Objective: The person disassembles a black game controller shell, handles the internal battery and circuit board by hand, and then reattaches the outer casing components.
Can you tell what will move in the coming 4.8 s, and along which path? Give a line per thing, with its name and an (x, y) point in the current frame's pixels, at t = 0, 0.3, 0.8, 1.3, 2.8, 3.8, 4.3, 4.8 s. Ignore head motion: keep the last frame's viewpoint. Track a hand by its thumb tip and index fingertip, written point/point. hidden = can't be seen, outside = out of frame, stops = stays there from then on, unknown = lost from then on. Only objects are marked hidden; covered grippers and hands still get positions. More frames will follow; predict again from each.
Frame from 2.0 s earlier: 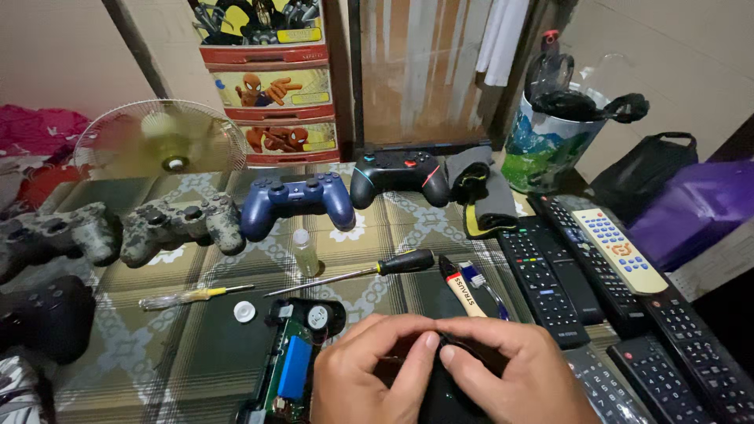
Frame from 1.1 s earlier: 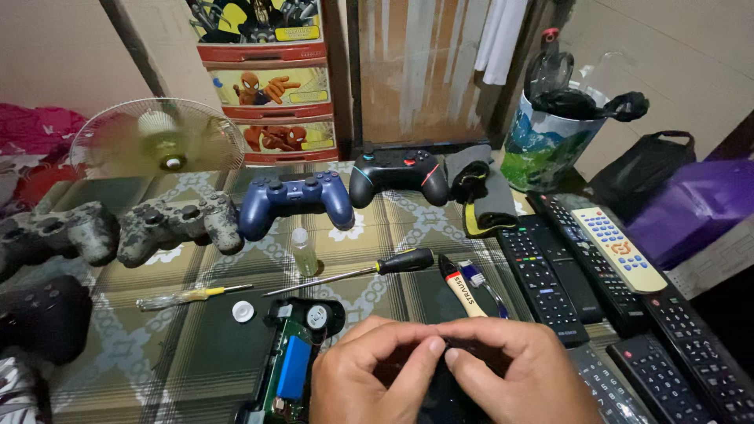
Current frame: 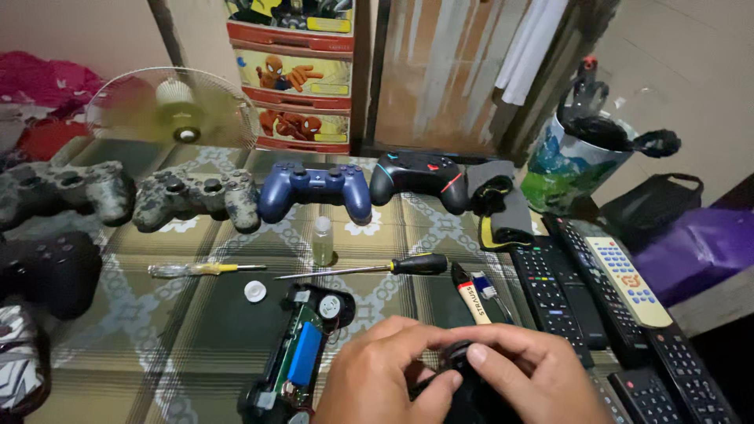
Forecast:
black controller back shell: (471, 395) (474, 391) (485, 375) (461, 363) (457, 384) (451, 401) (451, 405) (449, 408)
left hand: (451, 381)/(447, 337) (450, 383)/(456, 338) (461, 380)/(461, 336) (360, 278)/(379, 255) (446, 359)/(443, 311) (442, 349)/(434, 323) (439, 352)/(434, 340) (435, 355)/(431, 340)
right hand: (479, 356)/(455, 335) (486, 353)/(461, 331) (501, 346)/(488, 330) (528, 310)/(501, 299) (465, 321)/(467, 304) (457, 336)/(456, 324) (453, 339)/(451, 330) (450, 341)/(451, 334)

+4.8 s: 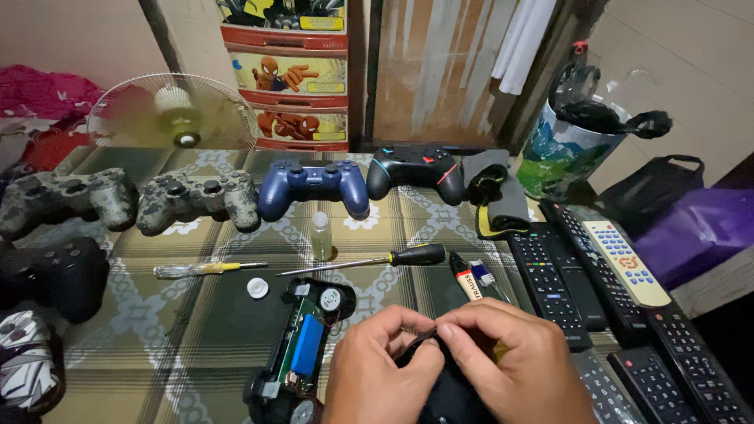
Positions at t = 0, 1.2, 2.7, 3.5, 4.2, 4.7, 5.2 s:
black controller back shell: (450, 395) (452, 365) outside (467, 365) (446, 322) (416, 329) (428, 349)
left hand: (436, 345)/(432, 330) (396, 291)/(395, 270) (459, 407)/(465, 354) outside/(366, 366) (288, 377)/(294, 336) (317, 272)/(333, 271) (298, 270)/(308, 276)
right hand: (449, 330)/(450, 323) (535, 318)/(479, 323) (487, 420)/(480, 353) (533, 366)/(519, 340) (504, 357)/(497, 336) (479, 353)/(436, 332) (468, 306)/(392, 311)

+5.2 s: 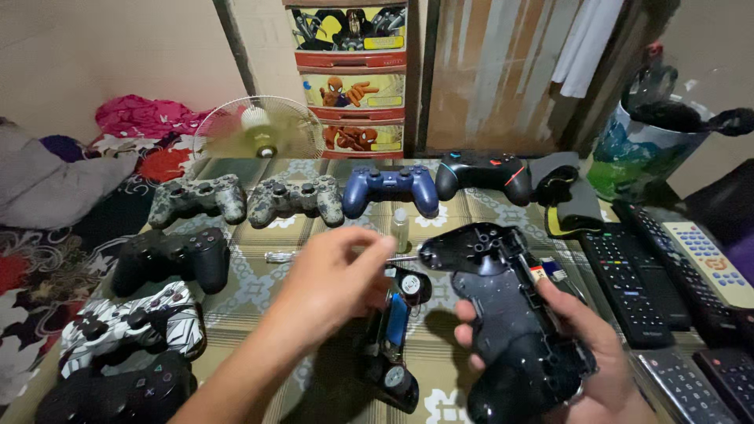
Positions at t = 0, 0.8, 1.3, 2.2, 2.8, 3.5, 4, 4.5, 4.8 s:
black controller back shell: (507, 316) (494, 305) (483, 312) (455, 290) (439, 298) (437, 306) (437, 308) (435, 313) (431, 314)
black controller front half with circuit board and battery: (390, 330) (388, 330) (391, 324) (401, 310) stops
left hand: (391, 248)/(395, 257) (402, 325)/(397, 293) (399, 308)/(397, 292) (393, 287)/(389, 257) (398, 292)/(385, 258) (399, 295)/(386, 258) (401, 296)/(386, 260) (403, 298)/(386, 258) (400, 296)/(381, 256)
right hand: (543, 280)/(473, 283) (522, 280)/(473, 279) (503, 289)/(471, 289) (455, 275)/(458, 283) (434, 285)/(441, 292) (431, 292)/(442, 296) (431, 297)/(441, 299) (427, 299)/(437, 301) (423, 300)/(435, 301)

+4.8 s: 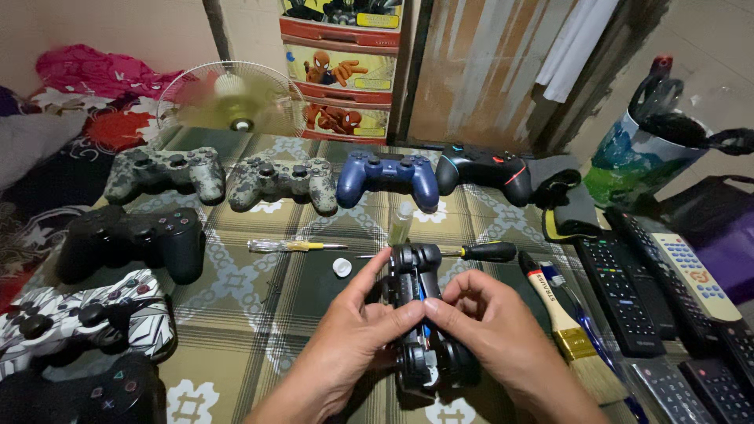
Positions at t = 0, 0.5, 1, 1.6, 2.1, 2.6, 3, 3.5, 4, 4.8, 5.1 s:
black controller back shell: (438, 323) (437, 321) (436, 319) (435, 320) (433, 321) (430, 322) (428, 325) (439, 342) (441, 339) (410, 308) (419, 319)
black controller front half with circuit board and battery: (411, 323) (411, 321) (411, 319) (411, 320) (411, 321) (410, 322) (408, 325) (421, 339) (422, 336) (390, 308) (399, 319)
left hand: (414, 304)/(385, 256) (411, 298)/(385, 257) (411, 303)/(386, 254) (415, 303)/(386, 256) (417, 305)/(384, 257) (418, 312)/(386, 263) (419, 317)/(390, 262) (439, 346)/(415, 277) (440, 343)/(412, 273) (400, 299)/(369, 247) (410, 312)/(388, 254)
right hand: (431, 308)/(442, 308) (431, 307)/(440, 308) (431, 305)/(438, 307) (433, 306)/(436, 304) (434, 308)/(439, 311) (433, 316)/(438, 313) (432, 318)/(433, 313) (461, 279)/(444, 265) (457, 276)/(446, 262) (437, 333)/(422, 284) (441, 307)/(428, 298)

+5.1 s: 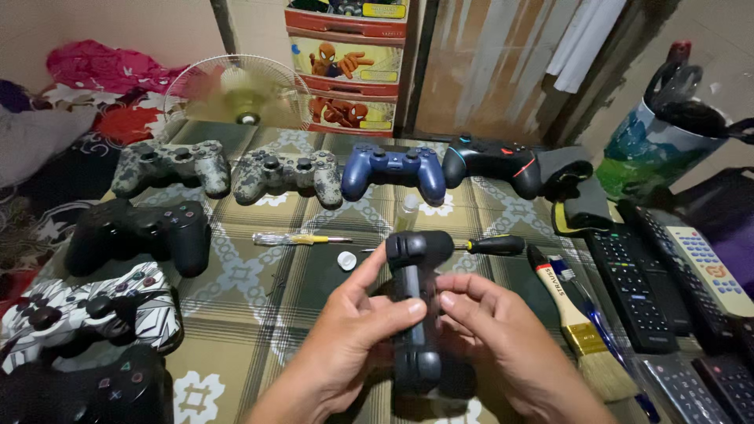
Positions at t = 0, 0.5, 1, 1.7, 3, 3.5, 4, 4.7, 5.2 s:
black controller back shell: (424, 312) (445, 352) (441, 320) (444, 321) (433, 331) (439, 342) (428, 314) (435, 280) (451, 278)
black controller front half with circuit board and battery: (404, 312) (431, 338) (439, 301) (443, 303) (434, 311) (439, 322) (428, 293) (435, 301) (448, 299)
left hand: (415, 305)/(393, 246) (422, 340)/(434, 301) (431, 350)/(429, 301) (427, 347)/(422, 297) (415, 335)/(411, 310) (441, 371)/(427, 313) (410, 327)/(396, 264) (418, 311)/(393, 256) (435, 330)/(399, 256)
right hand: (447, 300)/(434, 291) (464, 359)/(442, 299) (463, 326)/(461, 285) (461, 338)/(461, 296) (452, 346)/(448, 315) (441, 357)/(439, 313) (458, 334)/(466, 285) (463, 315)/(479, 272) (465, 315)/(481, 268)

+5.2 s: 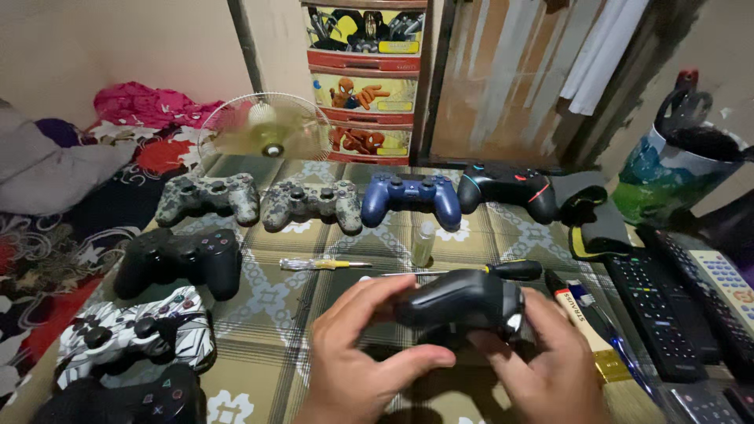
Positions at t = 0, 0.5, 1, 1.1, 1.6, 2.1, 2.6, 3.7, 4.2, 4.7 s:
black controller back shell: (462, 300) (468, 333) (446, 330) (442, 329) (452, 331) (474, 330) (457, 323) (511, 300) (500, 303) (519, 306)
black controller front half with circuit board and battery: (459, 322) (445, 331) (421, 331) (417, 329) (428, 331) (455, 331) (435, 326) (500, 287) (486, 289) (505, 296)
left hand: (447, 352)/(411, 280) (420, 329)/(422, 273) (441, 352)/(423, 279) (438, 350)/(423, 284) (444, 352)/(418, 283) (424, 326)/(433, 288) (448, 356)/(418, 323) (450, 354)/(456, 327) (449, 345)/(424, 308) (461, 357)/(461, 343)
right hand: (477, 337)/(492, 290) (474, 327)/(439, 316) (459, 335)/(445, 316) (457, 337)/(448, 313) (463, 332)/(447, 307) (486, 322)/(443, 312) (470, 316)/(453, 295) (528, 302)/(495, 272) (509, 308)/(507, 273) (526, 317)/(504, 280)

